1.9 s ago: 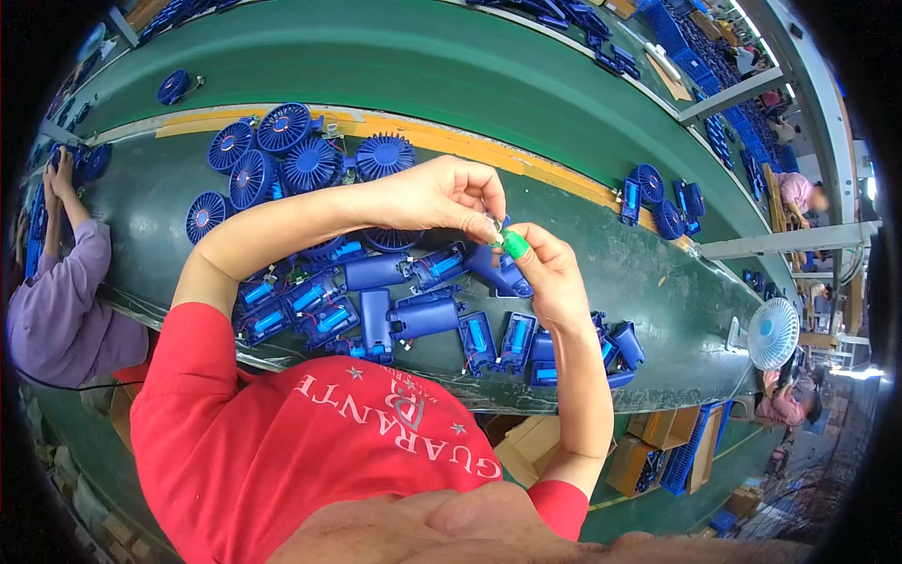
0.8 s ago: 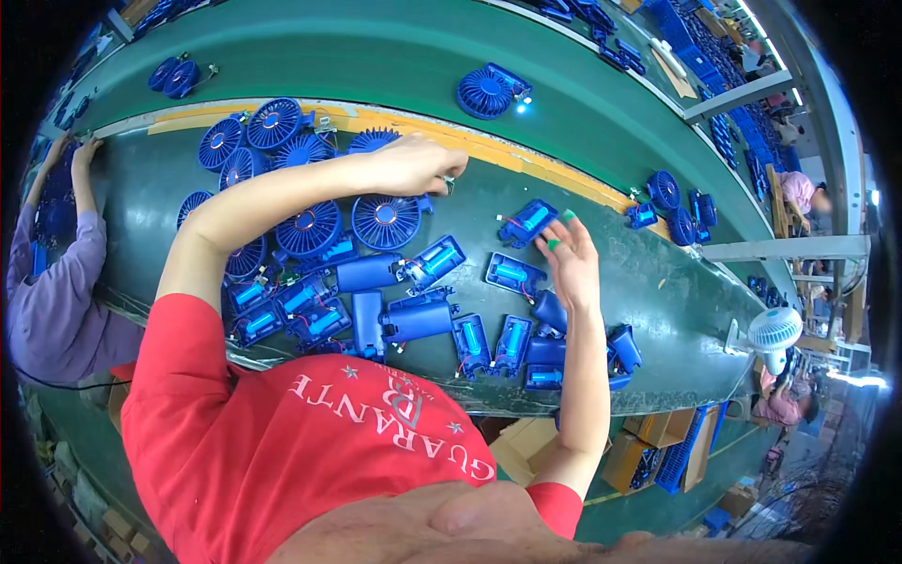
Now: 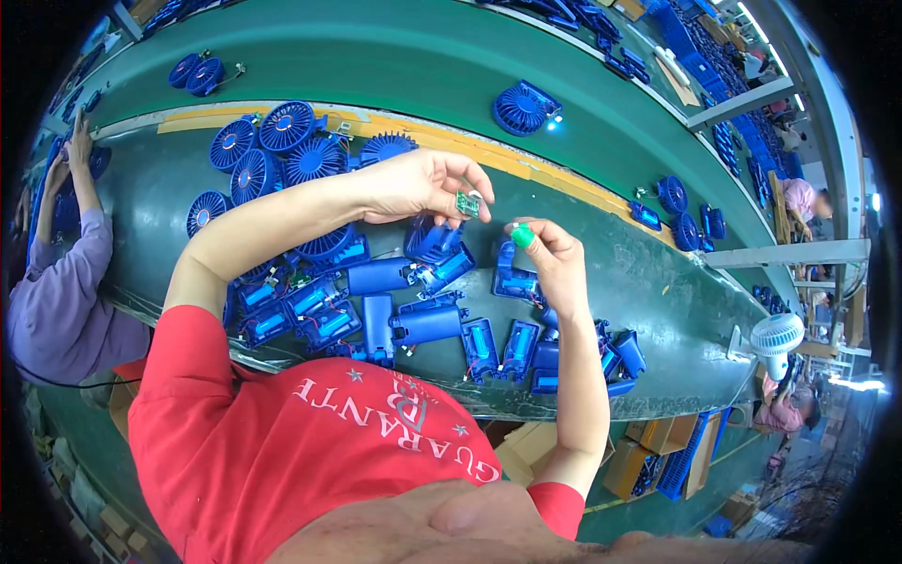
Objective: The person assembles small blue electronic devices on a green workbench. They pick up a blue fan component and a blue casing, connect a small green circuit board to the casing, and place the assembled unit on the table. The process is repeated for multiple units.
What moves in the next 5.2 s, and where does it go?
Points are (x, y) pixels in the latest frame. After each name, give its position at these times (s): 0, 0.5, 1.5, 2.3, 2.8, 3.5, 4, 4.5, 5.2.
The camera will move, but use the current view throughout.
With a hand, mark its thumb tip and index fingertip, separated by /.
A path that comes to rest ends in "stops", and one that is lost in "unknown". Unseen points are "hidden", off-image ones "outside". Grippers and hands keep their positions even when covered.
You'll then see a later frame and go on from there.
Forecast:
blue fan head with wired circuit board: (430, 237) (437, 242) (442, 276) (471, 166) (479, 91) stops
blue battery casing: (507, 254) (494, 263) (483, 294) (510, 147) (474, 57) stops
blue fan head with wired circuit board: (388, 151) (388, 151) (388, 151) (388, 151) (388, 151) (449, 132) (503, 170) (554, 242) (486, 232)
blue battery casing: (445, 268) (445, 268) (445, 268) (445, 268) (431, 269) (519, 282) (503, 276) (495, 286) (480, 307)
left hand: (471, 213)/(486, 201) (465, 231)/(490, 219) (461, 253)/(471, 241) (490, 116)/(489, 101) (372, 103)/(370, 88) (425, 169)/(443, 107) (420, 181)/(441, 170) (458, 218)/(474, 203) (462, 256)/(468, 253)
right hand: (518, 233)/(513, 235) (501, 244)/(495, 238) (481, 268)/(479, 258) (549, 190)/(553, 174) (428, 272)/(422, 254) (542, 259)/(536, 241) (497, 247)/(497, 231) (483, 254)/(479, 247) (478, 282)/(474, 272)

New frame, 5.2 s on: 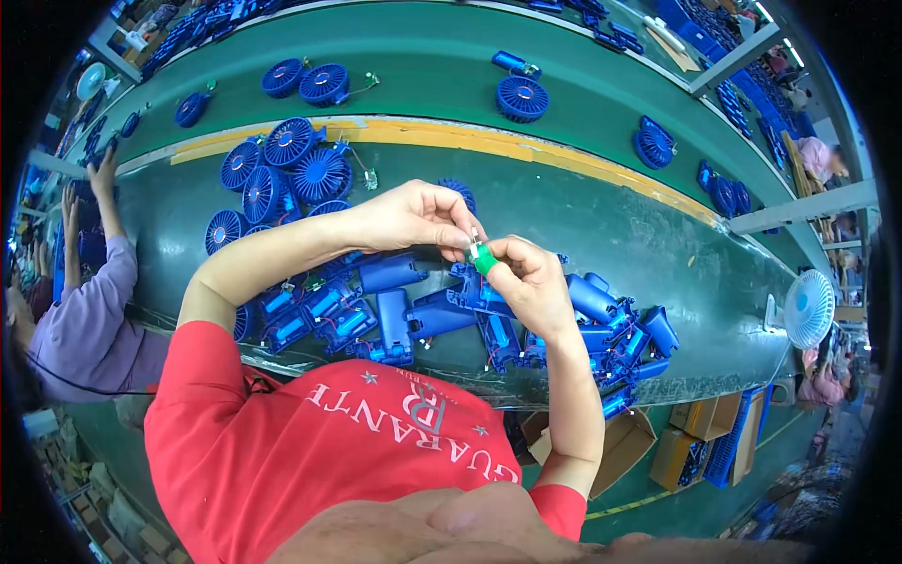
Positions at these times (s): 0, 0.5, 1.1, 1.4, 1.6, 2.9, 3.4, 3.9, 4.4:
blue fan head with wired circuit board: (454, 197) (446, 197) (445, 195) (436, 213) (454, 147) (576, 134) stops
blue battery casing: (479, 286) (479, 288) (475, 281) (485, 245) (493, 134) (480, 85) stops
blue fan head with wired circuit board: (324, 85) (324, 85) (324, 85) (324, 85) (324, 85) (396, 107) (391, 115) (401, 153) (417, 174)
blue battery casing: (531, 263) (531, 263) (531, 263) (531, 263) (531, 263) (533, 228) (532, 218) (496, 253) (492, 282)
left hand: (464, 241)/(470, 238) (459, 256)/(472, 245) (459, 253)/(467, 244) (486, 215)/(488, 203) (503, 102)/(506, 84) (425, 149)/(429, 135) (426, 171)/(442, 157) (462, 214)/(473, 202) (464, 243)/(478, 233)
right hand: (485, 266)/(481, 258) (486, 271)/(482, 264) (479, 269)/(475, 263) (504, 228)/(502, 218) (551, 234)/(555, 208) (554, 262)/(558, 230) (544, 262)/(532, 247) (489, 226)/(485, 227) (478, 255)/(480, 248)

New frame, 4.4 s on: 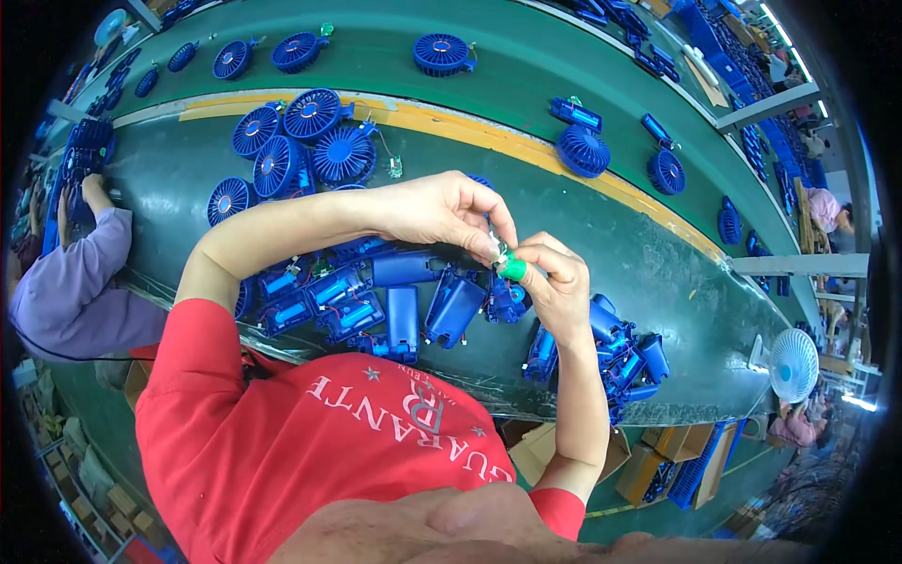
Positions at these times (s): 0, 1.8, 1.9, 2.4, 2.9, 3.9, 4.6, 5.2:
blue fan head with wired circuit board: (476, 188) (490, 215) (489, 215) (479, 220) (645, 167) stops
blue battery casing: (510, 293) (536, 323) (535, 321) (576, 243) (615, 122) stops
blue fan head with wired circuit board: (441, 54) (441, 54) (441, 54) (441, 54) (486, 65) (486, 146) (494, 164) (495, 170)
blue battery casing: (502, 303) (502, 303) (502, 303) (502, 303) (502, 303) (550, 272) (545, 269) (534, 272)
left hand: (494, 254)/(507, 245) (499, 287)/(512, 277) (497, 292)/(511, 279) (551, 194)/(553, 185) (526, 112)/(531, 93) (512, 212)/(517, 197) (520, 235)/(528, 223) (521, 245)/(527, 236)
right hand: (504, 267)/(505, 260) (513, 307)/(509, 299) (512, 308)/(510, 300) (570, 219)/(566, 228) (569, 246)/(572, 208) (552, 246)/(551, 234) (543, 250)/(539, 241) (531, 252)/(526, 249)

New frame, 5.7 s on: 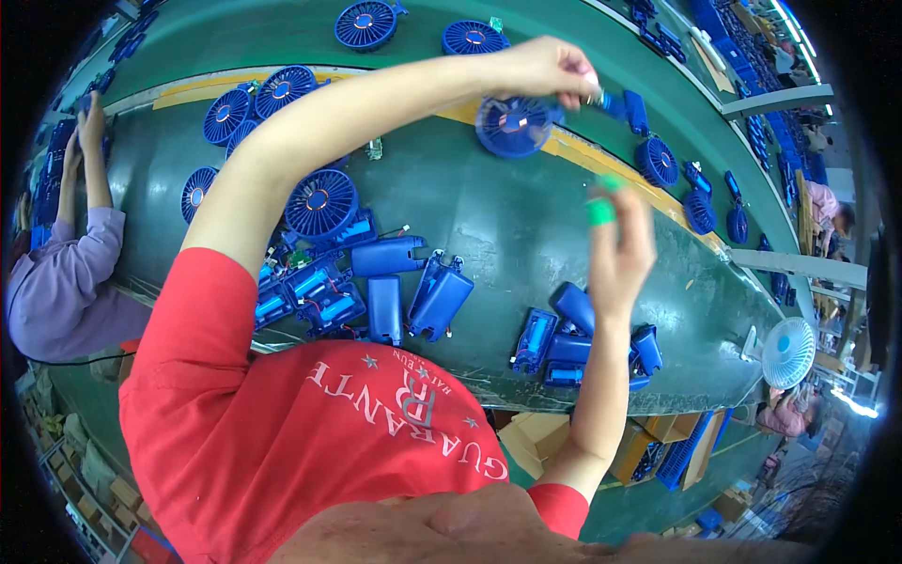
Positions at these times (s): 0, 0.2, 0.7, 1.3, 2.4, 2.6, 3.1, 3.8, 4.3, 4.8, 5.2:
blue fan head with wired circuit board: (513, 124) (633, 136) stops
blue battery casing: (610, 103) (567, 47) stops
blue fan head with wired circuit board: (474, 39) (469, 38) (422, 49) (433, 62) (477, 157) (497, 154) (536, 149) (574, 146) stops
blue battery casing: (428, 286) (426, 287) (540, 233) (524, 222) (525, 284) (528, 286) (525, 274) (621, 172) stops
blue fan head with wired circuit board: (366, 24) (366, 24) (366, 24) (366, 24) (366, 24) (366, 24) (366, 24) (429, 42) (401, 64) (417, 79) (415, 100)
blue battery casing: (443, 302) (440, 307) (527, 255) (466, 261) (466, 261) (466, 261) (466, 261) (461, 263) (507, 249) (511, 263) (506, 264)
left hand: (593, 97)/(585, 85) (532, 63)/(537, 38) (474, 88)/(484, 71) (480, 105)/(493, 86) (509, 228)/(517, 224) (506, 233)/(516, 228) (517, 229)/(519, 223) (476, 72)/(479, 60) (461, 110)/(462, 104) (443, 160)/(457, 144) (469, 174)/(478, 157)
right hand: (581, 217)/(586, 193) (466, 307)/(444, 277) (568, 246)/(567, 233) (551, 220)/(572, 199) (519, 249)/(516, 250) (520, 252)/(516, 255) (523, 240)/(521, 238) (505, 270)/(488, 224) (537, 260)/(531, 234) (515, 242)/(516, 221) (512, 248)/(507, 235)

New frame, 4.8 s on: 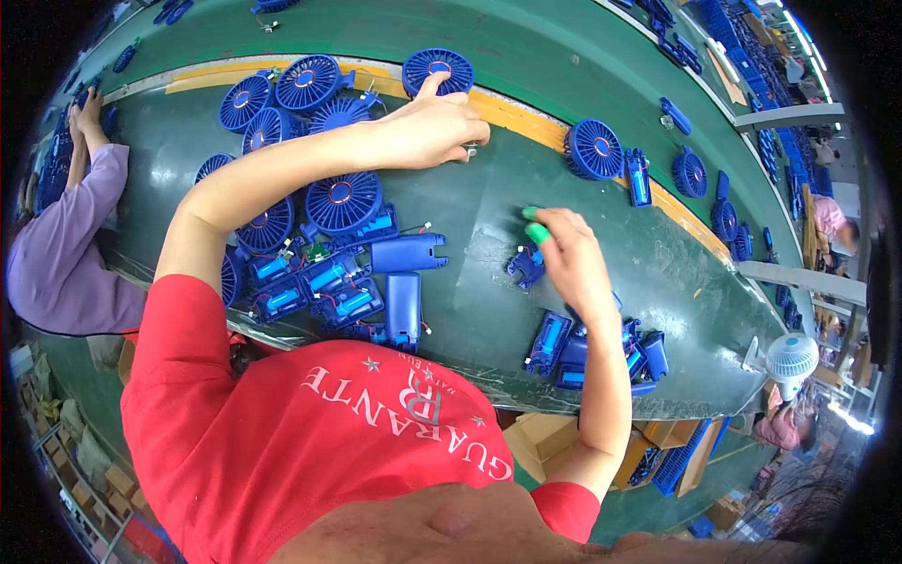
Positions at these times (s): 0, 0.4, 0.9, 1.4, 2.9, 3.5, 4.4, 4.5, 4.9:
blue fan head with wired circuit board: (437, 75) (441, 98) (460, 144) (471, 150) (475, 169) (559, 114) (596, 103) stops
blue battery casing: (528, 264) (524, 265) (503, 240) (519, 268) (524, 293) (593, 95) (588, 54) stops
blue fan head with wired circuit board: (242, 2) (242, 2) (242, 2) (242, 2) (242, 2) (242, 2) (312, 22) (312, 25) (348, 28)
blue battery casing: (368, 227) (368, 227) (368, 227) (368, 227) (368, 227) (368, 227) (368, 227) (368, 227) (441, 192)
blue battery casing: (402, 309) (402, 309) (402, 309) (402, 309) (402, 309) (402, 309) (402, 309) (402, 309) (490, 301)
blue fan head with wired circuit board: (342, 199) (342, 199) (342, 199) (342, 199) (342, 199) (342, 199) (342, 199) (342, 199) (399, 173)
blue fan head with wired circuit board: (264, 221) (264, 221) (264, 221) (264, 221) (264, 221) (264, 221) (264, 221) (264, 221) (294, 221)
blue battery casing: (331, 272) (331, 272) (331, 272) (331, 272) (331, 272) (331, 272) (331, 272) (357, 268) (450, 256)
blue battery casing: (280, 298) (280, 298) (280, 298) (280, 298) (280, 298) (280, 298) (280, 298) (268, 301) (359, 276)
blue battery casing: (272, 266) (272, 266) (272, 266) (272, 266) (272, 266) (272, 266) (272, 266) (268, 266) (362, 239)
left hand: (461, 158)/(476, 142) (489, 173)/(498, 156) (500, 218)/(511, 201) (503, 223)/(520, 211) (496, 253)/(511, 243) (581, 77)/(577, 56) (409, 51)/(423, 41) (415, 56)/(423, 44) (433, 58)/(432, 42)
right hand: (532, 242)/(534, 221) (528, 248)/(524, 235) (528, 231)/(525, 219) (526, 239)/(515, 230) (514, 260)/(496, 267) (615, 149)/(622, 134) (374, 301)/(349, 275) (310, 316)/(286, 304) (380, 283)/(361, 269)

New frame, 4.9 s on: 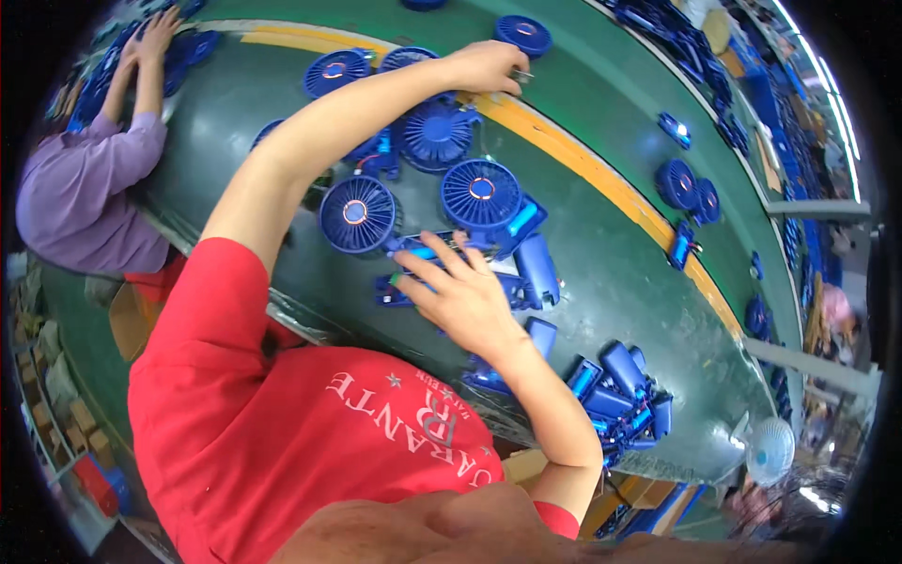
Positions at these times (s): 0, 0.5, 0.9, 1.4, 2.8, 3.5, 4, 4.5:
blue fan head with wired circuit board: (523, 35) (567, 59) (615, 107) (616, 114) (635, 163) (651, 148) (699, 183) (699, 183)
blue battery casing: (537, 271) (537, 271) (595, 268) (620, 257) (610, 266) (656, 205) (669, 206) (669, 206)
blue fan head with wired circuit board: (421, 3) (421, 3) (421, 3) (421, 3) (421, 3) (421, 3) (566, 47) (571, 50)
blue battery casing: (519, 226) (590, 205) (590, 205) (590, 205) (590, 205) (590, 205) (634, 222) (642, 232)
blue battery casing: (536, 343) (566, 372) stops
blue fan head with wired circuit board: (479, 195) (502, 211) stops
blue fan head with wired circuit board: (357, 214) (456, 230) stops
blue battery casing: (496, 289) (564, 323) stops
blue battery casing: (404, 289) (454, 322) stops
blue battery casing: (424, 252) (519, 262) stops
left hand: (518, 88)/(519, 72) (597, 98)/(594, 89) (590, 176)/(592, 164) (588, 169)/(594, 157) (600, 226)/(609, 225) (599, 139)/(627, 123) (555, 88)/(569, 61) (563, 91)/(571, 88)
right hand: (423, 301)/(406, 282) (612, 311)/(621, 297) (565, 279)/(597, 247) (619, 307)/(617, 295) (604, 243)/(599, 241) (668, 215)/(675, 195) (621, 265)/(628, 237) (623, 283)/(614, 259)

